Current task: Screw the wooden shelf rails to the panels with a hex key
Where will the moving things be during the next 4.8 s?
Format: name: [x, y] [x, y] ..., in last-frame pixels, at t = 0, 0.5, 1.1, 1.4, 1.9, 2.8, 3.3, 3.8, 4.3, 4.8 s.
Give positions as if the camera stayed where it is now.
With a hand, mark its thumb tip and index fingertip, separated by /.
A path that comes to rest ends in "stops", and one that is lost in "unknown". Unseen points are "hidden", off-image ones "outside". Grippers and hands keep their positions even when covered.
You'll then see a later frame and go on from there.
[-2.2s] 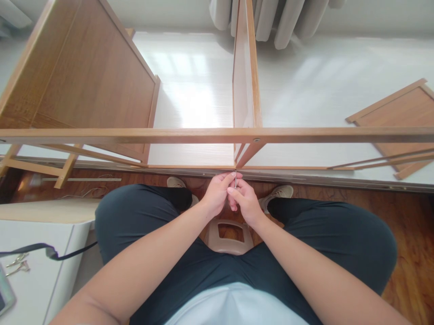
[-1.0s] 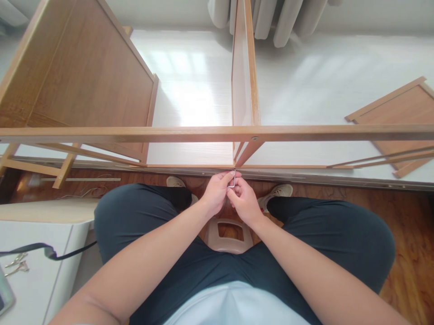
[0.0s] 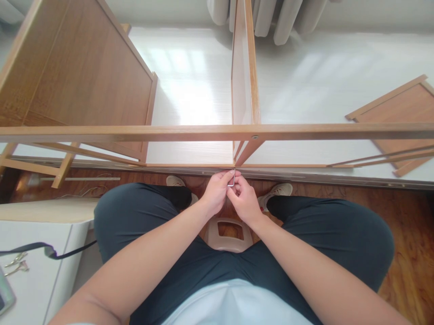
right hand: [226, 189]/[228, 187] [227, 189]/[229, 187] [227, 188]/[228, 187] [227, 188]/[228, 187] [228, 187]/[230, 189] [229, 186]/[229, 190] [231, 186]/[229, 191] [234, 185]/[231, 193] [235, 183]/[231, 193] [235, 182]/[230, 189]

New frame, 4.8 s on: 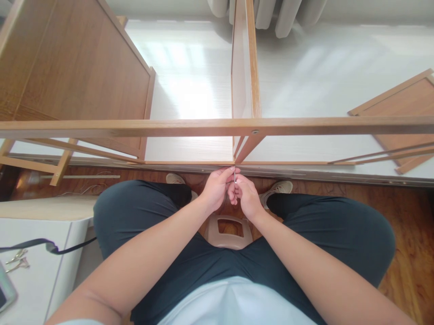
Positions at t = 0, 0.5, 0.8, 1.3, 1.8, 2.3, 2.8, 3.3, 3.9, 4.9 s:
right hand: [235, 179]/[229, 187] [235, 178]/[233, 189] [235, 179]/[236, 189] [233, 180]/[234, 190] [231, 182]/[230, 188] stops

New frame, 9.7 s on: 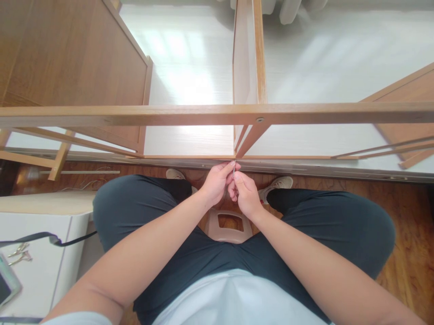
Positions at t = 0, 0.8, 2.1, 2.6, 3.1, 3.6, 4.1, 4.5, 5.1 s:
left hand: [240, 161]/[238, 168] [224, 165]/[230, 166] [241, 172]/[233, 176] [238, 168]/[236, 170] [239, 162]/[238, 165] [239, 162]/[237, 164] [236, 161]/[237, 163] stops
right hand: [235, 173]/[231, 187] [232, 172]/[234, 184] [230, 179]/[235, 192] [226, 180]/[230, 183] [229, 176]/[232, 176] stops

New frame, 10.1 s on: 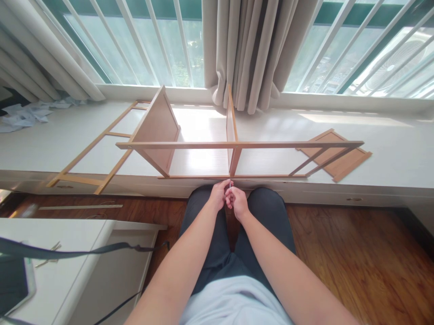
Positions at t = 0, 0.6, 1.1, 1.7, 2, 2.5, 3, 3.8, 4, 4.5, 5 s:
small metal hex key: [230, 184] [230, 184] [230, 184] [230, 185] [230, 184] [229, 184] [228, 185] [224, 197] [222, 200] [220, 204] [213, 197]
partly assembled wooden shelf: [233, 144] [233, 144] [233, 144] [233, 144] [233, 144] [233, 144] [233, 144] [233, 144] [233, 144] [231, 146] [218, 138]
left hand: [231, 179]/[234, 184] [231, 178]/[233, 185] [231, 180]/[231, 183] [230, 179]/[233, 184] [230, 179]/[233, 184] [228, 179]/[234, 183] [229, 179]/[233, 186] [228, 184]/[228, 190] [224, 184]/[222, 181] [232, 163]/[229, 163] [222, 157]/[219, 157]
right hand: [231, 187]/[228, 194] [230, 185]/[228, 194] [228, 186]/[230, 197] [231, 186]/[229, 196] [231, 186]/[228, 195] [229, 186]/[227, 195] [229, 187]/[227, 196] [223, 195]/[223, 205] [221, 199]/[223, 208] [217, 199]/[219, 209] [211, 199]/[214, 208]

